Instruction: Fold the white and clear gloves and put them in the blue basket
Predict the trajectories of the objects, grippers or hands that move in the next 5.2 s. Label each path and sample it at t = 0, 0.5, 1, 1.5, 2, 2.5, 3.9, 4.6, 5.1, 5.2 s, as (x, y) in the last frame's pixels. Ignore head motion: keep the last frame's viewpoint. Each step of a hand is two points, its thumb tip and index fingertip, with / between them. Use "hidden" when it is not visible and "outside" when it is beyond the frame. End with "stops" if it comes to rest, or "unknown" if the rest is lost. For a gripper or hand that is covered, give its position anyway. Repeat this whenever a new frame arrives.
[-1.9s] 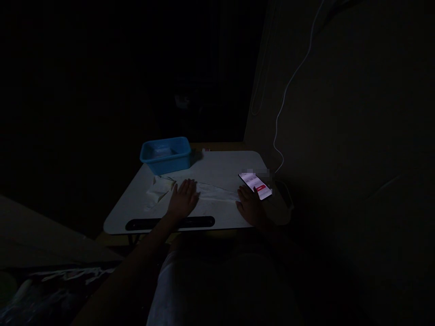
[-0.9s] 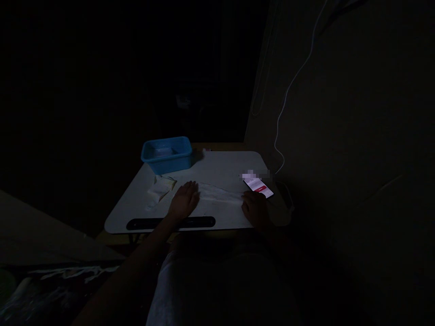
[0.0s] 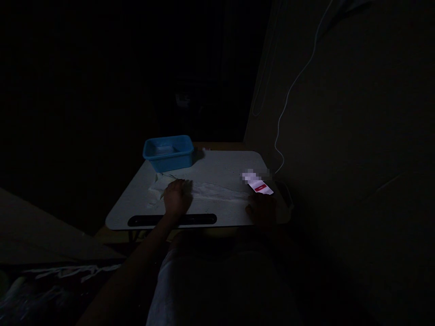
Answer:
clear plastic glove: (216, 191) (214, 190) (198, 191) (201, 192) (205, 191) (209, 193) (208, 192) (211, 187) stops
left hand: (187, 191)/(186, 181) (175, 185)/(179, 180) (184, 189)/(187, 183) (192, 188)/(193, 188) (192, 192)/(191, 188) (207, 202)/(209, 192) (203, 200)/(203, 188) stops
right hand: (249, 205)/(250, 198) (256, 192)/(251, 188) (210, 194)/(203, 182) (214, 200)/(201, 182) (219, 198)/(215, 189) (209, 206)/(209, 191) (216, 193)/(218, 181) (226, 184)/(224, 178) (220, 189)/(223, 176) (219, 188)/(224, 175)

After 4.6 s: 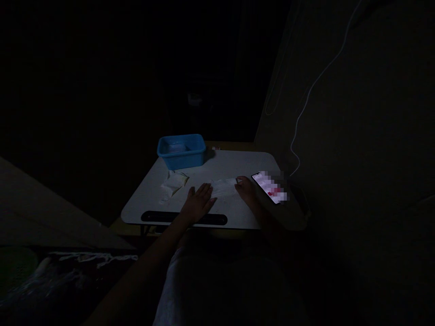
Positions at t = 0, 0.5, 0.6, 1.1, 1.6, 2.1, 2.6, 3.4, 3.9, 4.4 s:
clear plastic glove: (222, 187) (221, 186) (221, 186) (221, 184) (219, 185) (221, 185) (220, 185) (214, 183) (207, 188) (209, 189)
left hand: (213, 200)/(214, 189) (213, 200)/(214, 189) (213, 201)/(215, 190) (216, 204)/(219, 194) (217, 204)/(219, 192) (217, 205)/(219, 192) (220, 205)/(221, 193) (221, 206)/(221, 195) (195, 191)/(196, 181) (204, 198)/(207, 188)
right hand: (236, 185)/(234, 179) (230, 189)/(234, 177) (229, 188)/(235, 176) (230, 184)/(231, 175) (230, 187)/(227, 178) (228, 188)/(230, 178) (229, 184)/(228, 179) (219, 185)/(218, 183) (209, 197)/(207, 195) (215, 196)/(209, 195)

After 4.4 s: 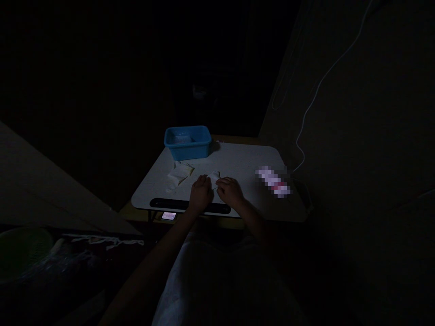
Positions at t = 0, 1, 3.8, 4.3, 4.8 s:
clear plastic glove: (214, 180) (213, 179) (185, 144) (183, 142) (182, 140)
left hand: (209, 189)/(212, 180) (216, 191)/(214, 179) (169, 164)/(167, 160) stops
right hand: (219, 188)/(214, 186) (211, 185)/(214, 176) (182, 133)/(183, 134) unknown

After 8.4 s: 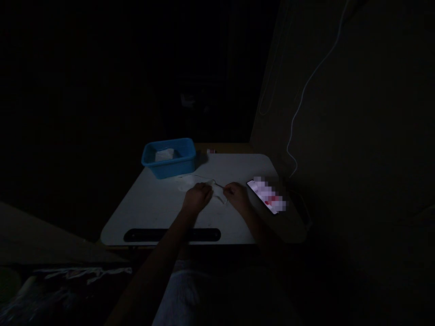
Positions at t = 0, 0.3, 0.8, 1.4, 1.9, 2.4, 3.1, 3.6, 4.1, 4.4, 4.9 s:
left hand: (211, 192)/(211, 190) (212, 192)/(212, 190) (211, 193)/(212, 188) (211, 193)/(210, 183) (211, 196)/(215, 184) (211, 193)/(210, 186) (211, 189)/(208, 181) (207, 185)/(204, 183) (213, 193)/(210, 184) (214, 194)/(211, 185) (214, 197)/(214, 187)
right hand: (224, 190)/(223, 191) (226, 190)/(227, 194) (219, 194)/(216, 187) (228, 189)/(225, 187) (220, 195)/(216, 190) (229, 189)/(227, 183) (221, 182)/(217, 178) (226, 181)/(223, 182) (227, 182)/(226, 175) (225, 181)/(224, 181) (227, 179)/(228, 169)

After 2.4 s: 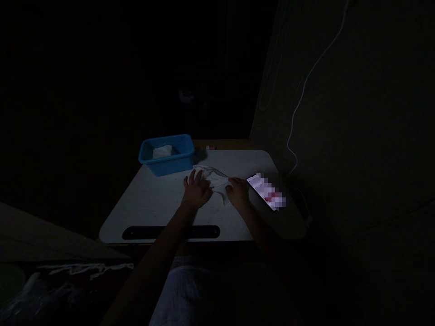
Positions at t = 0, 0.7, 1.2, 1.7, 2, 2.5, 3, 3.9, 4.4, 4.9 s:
white glove: (217, 182) (216, 186) (217, 189) (219, 188) (219, 188) (220, 186) (218, 187) (219, 197) (217, 191) (214, 185)
left hand: (210, 190)/(209, 183) (210, 186)/(207, 178) (206, 183)/(203, 180) (212, 190)/(209, 181) (213, 191)/(210, 182) (213, 194)/(213, 184) (210, 187)/(209, 179) (211, 188)/(211, 181) (205, 182)/(205, 176) (203, 178)/(201, 178)
right hand: (228, 186)/(226, 180) (220, 179)/(216, 175) (225, 178)/(222, 179) (226, 179)/(225, 172) (224, 178)/(223, 178) (226, 176)/(227, 166) (221, 181)/(218, 179) (222, 180)/(220, 181) (228, 179)/(223, 176) (212, 212)/(212, 202)

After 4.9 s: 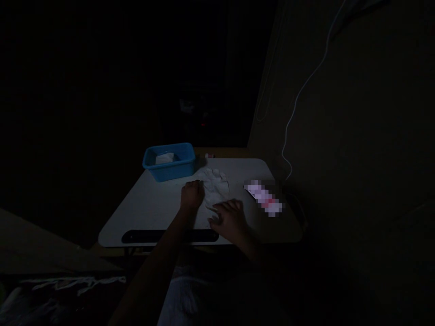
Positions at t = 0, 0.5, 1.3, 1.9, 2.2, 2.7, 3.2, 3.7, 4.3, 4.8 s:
white glove: (213, 190) (220, 190) (213, 211) (215, 199) (215, 201) (218, 201) (216, 202) (216, 201) (219, 201) (222, 204)
left hand: (202, 184)/(201, 184) (208, 199)/(213, 187) (191, 218)/(198, 209) (189, 196)/(188, 191) (187, 197)/(185, 192) unknown
right hand: (211, 217)/(211, 207) (238, 214)/(232, 213) (249, 219)/(241, 218) (248, 202)/(243, 196) (247, 203)/(243, 198) (249, 204)/(244, 198) (248, 203)/(244, 197) (248, 202)/(244, 197) (247, 207)/(245, 199) (255, 196)/(255, 189)

